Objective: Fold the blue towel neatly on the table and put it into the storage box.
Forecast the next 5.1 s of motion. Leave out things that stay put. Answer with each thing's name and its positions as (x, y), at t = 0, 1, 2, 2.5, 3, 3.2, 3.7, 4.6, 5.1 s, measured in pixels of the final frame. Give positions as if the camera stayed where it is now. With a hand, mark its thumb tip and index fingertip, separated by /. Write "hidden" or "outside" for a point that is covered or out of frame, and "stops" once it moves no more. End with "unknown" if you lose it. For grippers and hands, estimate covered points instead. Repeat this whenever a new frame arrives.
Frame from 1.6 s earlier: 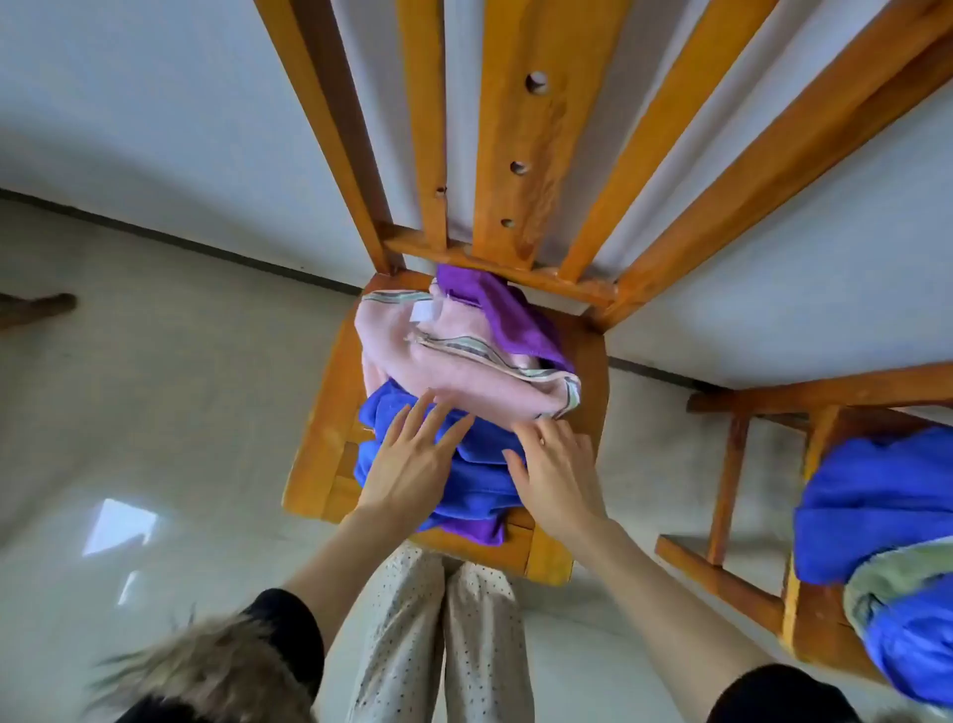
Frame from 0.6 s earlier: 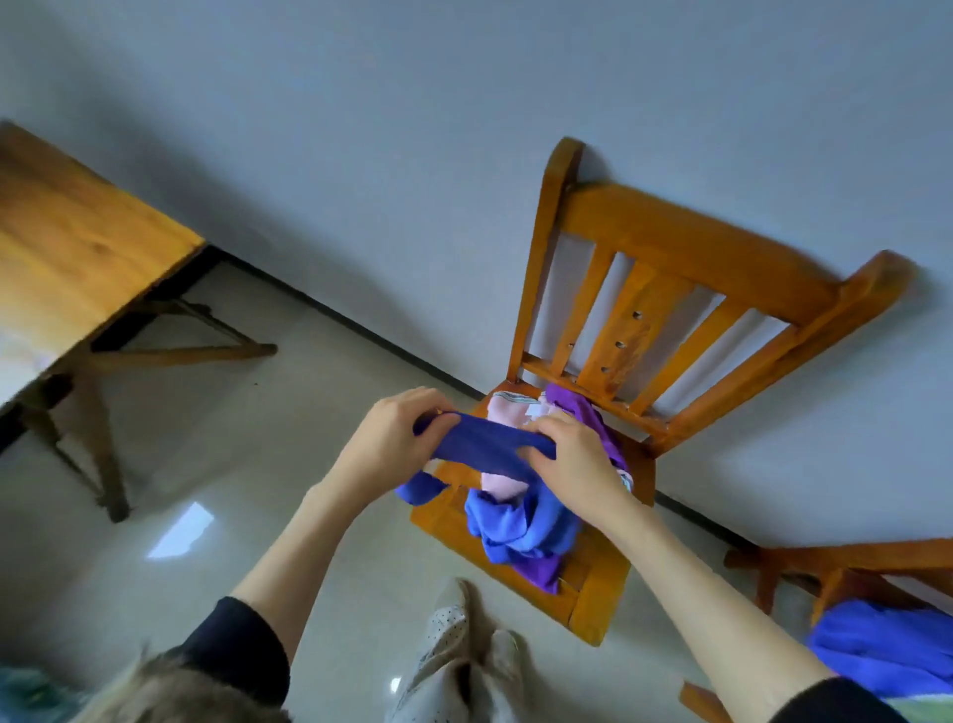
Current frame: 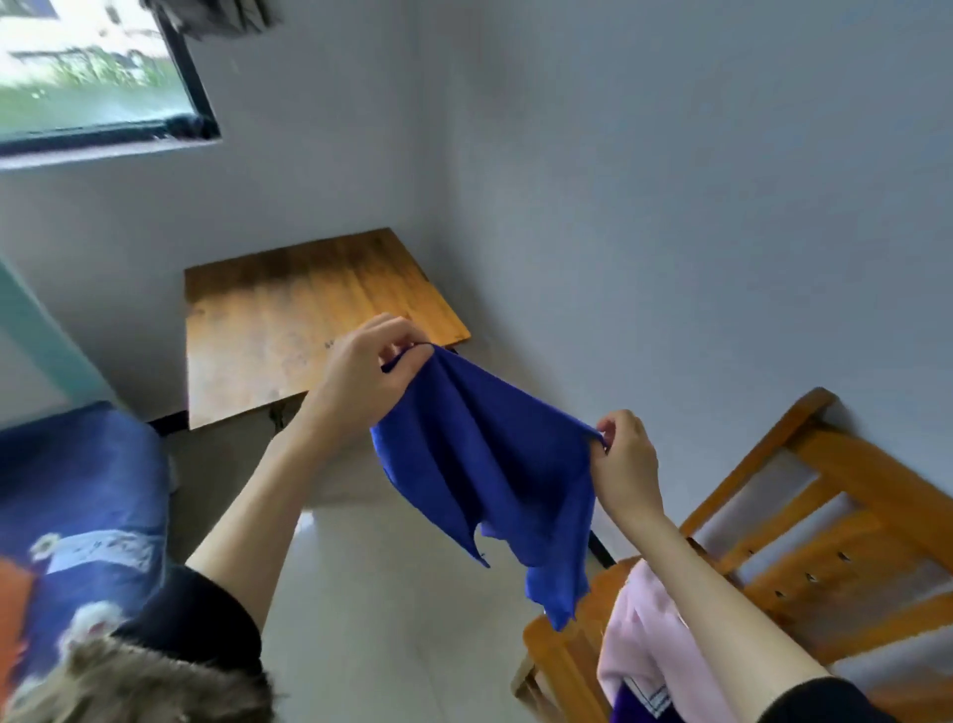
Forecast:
blue towel: (499, 462) (234, 328) (258, 263) (263, 281) (272, 305) (266, 311) (263, 303) (296, 298) (294, 287)
left hand: (424, 346)/(430, 356) (121, 282)/(127, 285) (173, 240)/(173, 246) (193, 263)/(193, 258) (234, 322)/(218, 298) (225, 333)/(208, 309) (283, 302)/(279, 289) (340, 295)/(341, 279) (344, 273)/(343, 277)
right hand: (595, 435)/(595, 434) (285, 236)/(297, 247) (309, 218)/(323, 224) (298, 236)/(306, 230) (273, 316)/(278, 290) (266, 324)/(270, 297) (329, 278)/(334, 274) (394, 273)/(397, 273) (362, 284)/(360, 288)

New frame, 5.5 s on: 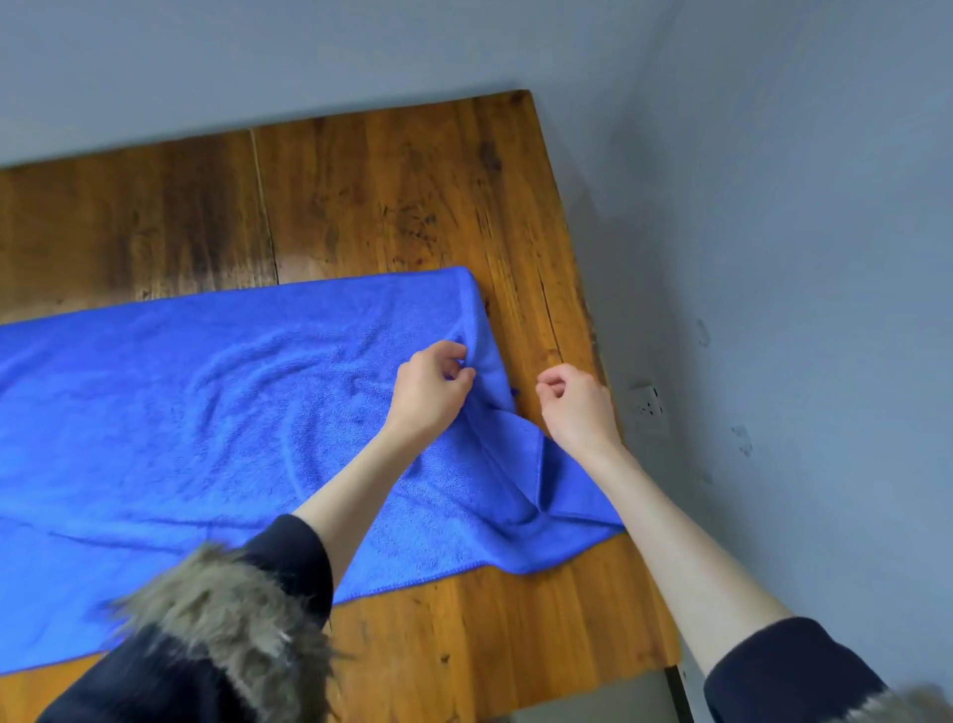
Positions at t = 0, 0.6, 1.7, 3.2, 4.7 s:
blue towel: (283, 447) (284, 452) (349, 432) (217, 455) (154, 484)
left hand: (464, 368)/(470, 359) (458, 389)/(452, 371) (527, 446)/(519, 373) (337, 502)/(337, 507) (81, 601)/(65, 542)
right hand: (544, 382)/(535, 380) (568, 323)/(569, 322) (638, 400)/(643, 405) (477, 227)/(478, 246) (227, 472)/(225, 405)

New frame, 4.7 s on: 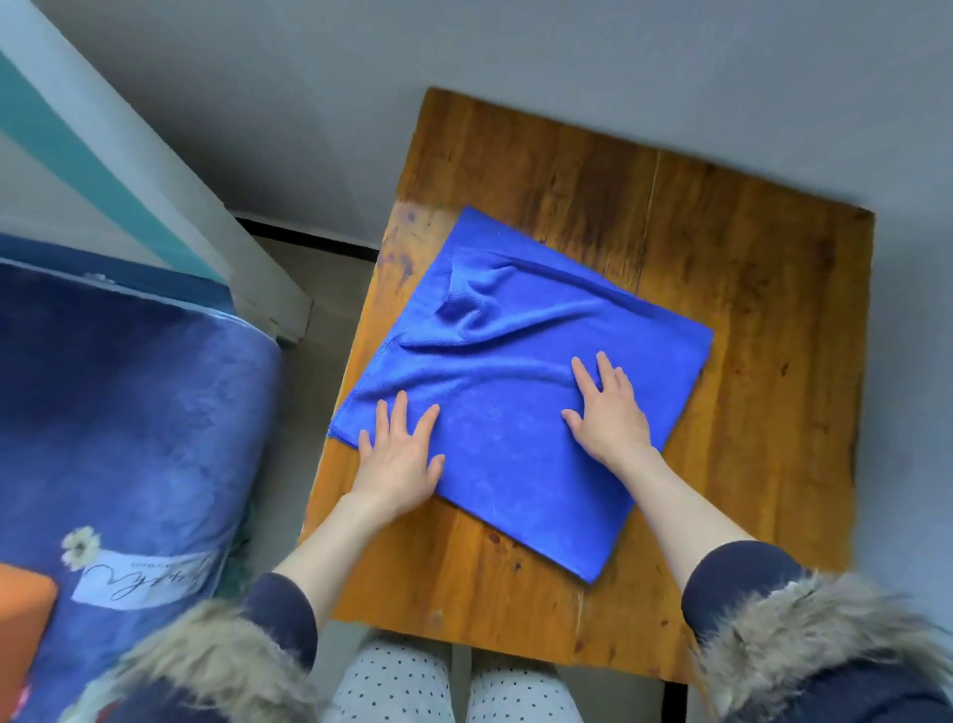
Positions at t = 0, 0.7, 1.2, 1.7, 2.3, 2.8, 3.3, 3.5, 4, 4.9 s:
blue towel: (521, 391) (605, 453) (631, 439) (637, 464) (635, 523) (622, 512) (619, 509) (624, 510) (622, 507) (730, 442)
left hand: (440, 450)/(430, 399) (562, 448)/(553, 397) (577, 514)/(577, 421) (530, 534)/(574, 441) (556, 413)/(563, 381) (544, 348)/(548, 333) (539, 331)/(529, 332) (533, 334)/(528, 336) (517, 340)/(515, 336) (557, 316)/(558, 321)
right hand: (567, 406)/(581, 355) (653, 516)/(647, 502) (673, 523)/(694, 458) (685, 545)/(710, 480) (761, 416)/(763, 400) (744, 402)/(736, 403) (760, 392)/(758, 387) (758, 387)/(757, 388) (755, 377)/(755, 376) (940, 342)/(945, 337)

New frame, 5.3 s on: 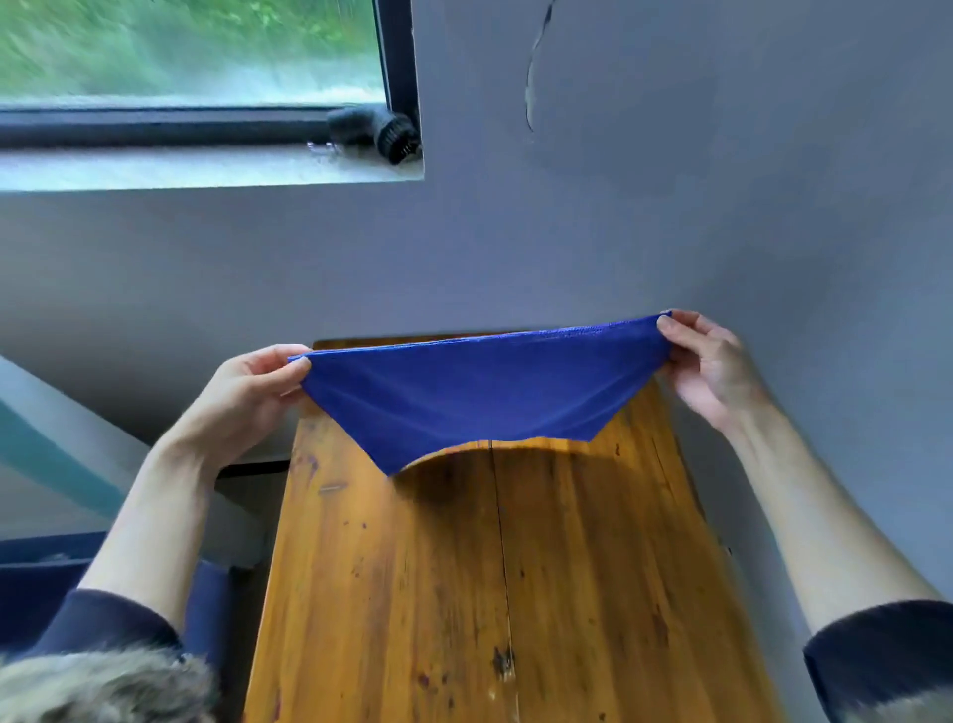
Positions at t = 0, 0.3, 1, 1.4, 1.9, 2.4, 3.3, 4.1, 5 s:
blue towel: (488, 391) (462, 404) (461, 351) (477, 525) (485, 555) (487, 548) (484, 539) (484, 539) (439, 519)
left hand: (308, 364)/(324, 360) (285, 352)/(296, 347) (284, 327)/(291, 314) (337, 553)/(344, 550) (358, 507)/(365, 505) (373, 492)/(374, 489) (385, 515)/(379, 488) (371, 547)/(355, 541) (350, 507)/(344, 511)
right hand: (652, 324)/(662, 315) (633, 320)/(627, 310) (651, 289)/(647, 278) (628, 514)/(618, 510) (608, 496)/(603, 486) (590, 481)/(586, 470) (536, 507)/(540, 484) (478, 544)/(488, 509) (419, 532)/(433, 491)

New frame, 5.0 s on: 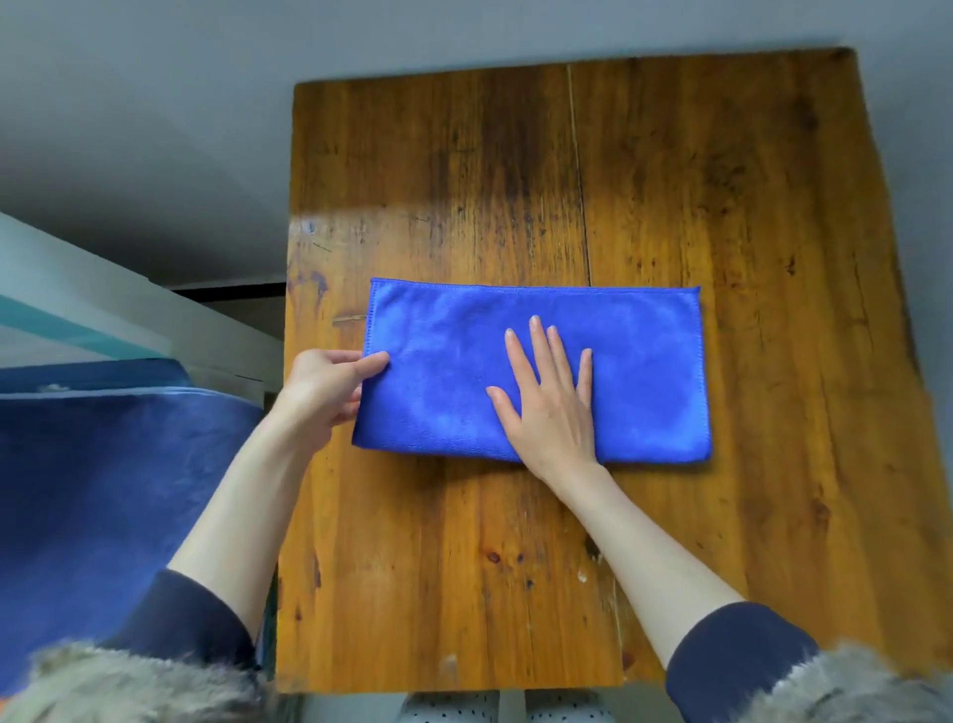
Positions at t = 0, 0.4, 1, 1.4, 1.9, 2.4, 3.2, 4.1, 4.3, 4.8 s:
blue towel: (529, 373) (639, 369) (652, 368) (650, 368) (649, 368) (649, 368) (637, 365) (514, 551) outside outside
left hand: (391, 350)/(383, 354) (606, 312)/(594, 292) (720, 368)/(703, 355) (637, 379)/(618, 330) (626, 345)/(619, 297) (621, 364)/(612, 315) (571, 378)/(547, 328) (435, 560)/(401, 492) outside/(202, 661) outside
right hand: (492, 386)/(512, 329) (676, 409)/(670, 384) (730, 410)/(713, 421) (713, 400)/(714, 408) (665, 352)/(667, 301) (654, 364)/(657, 310) (694, 346)/(693, 367) (573, 448)/(568, 432) (395, 573)/(394, 553) outside

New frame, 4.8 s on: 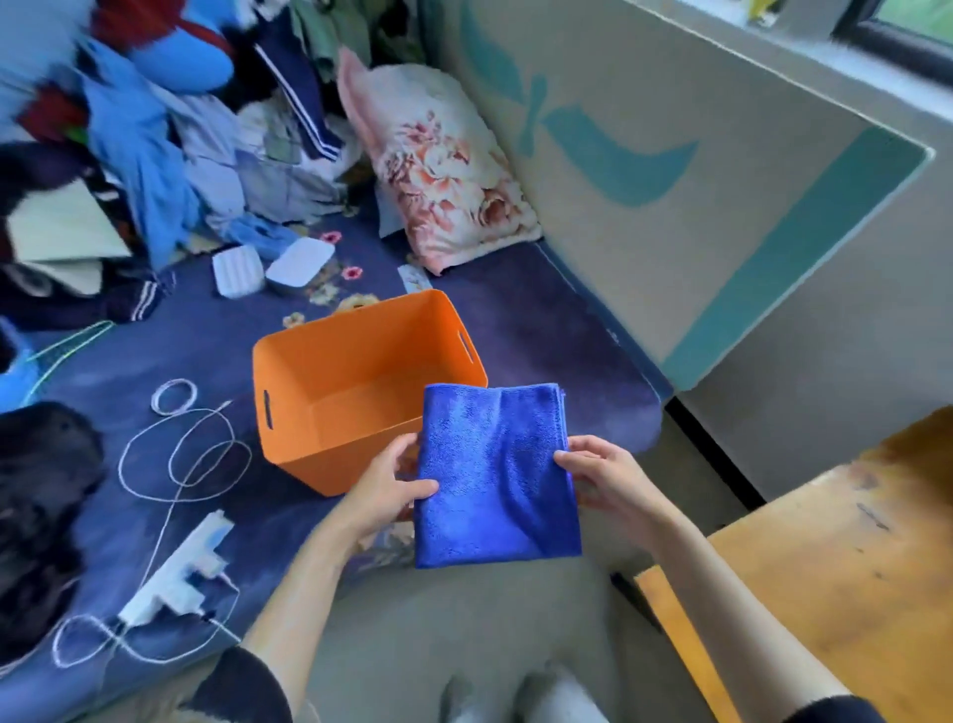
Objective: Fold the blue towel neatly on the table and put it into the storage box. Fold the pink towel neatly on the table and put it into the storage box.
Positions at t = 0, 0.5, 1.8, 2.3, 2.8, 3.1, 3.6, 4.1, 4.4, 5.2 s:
blue towel: (496, 474) (350, 345) (318, 381) (307, 390) (307, 390) (307, 390) hidden hidden hidden hidden
left hand: (438, 486)/(429, 433) (316, 382)/(306, 352) (336, 448)/(316, 392) (336, 437)/(325, 401) (363, 349)/(359, 326) (393, 328)/(404, 297) (549, 552)/(607, 512) unknown
right hand: (553, 456)/(551, 452) (399, 340)/(398, 338) (361, 429)/(337, 388) (361, 423)/(354, 392) (399, 344)/(400, 320) (459, 355)/(486, 326) outside unknown

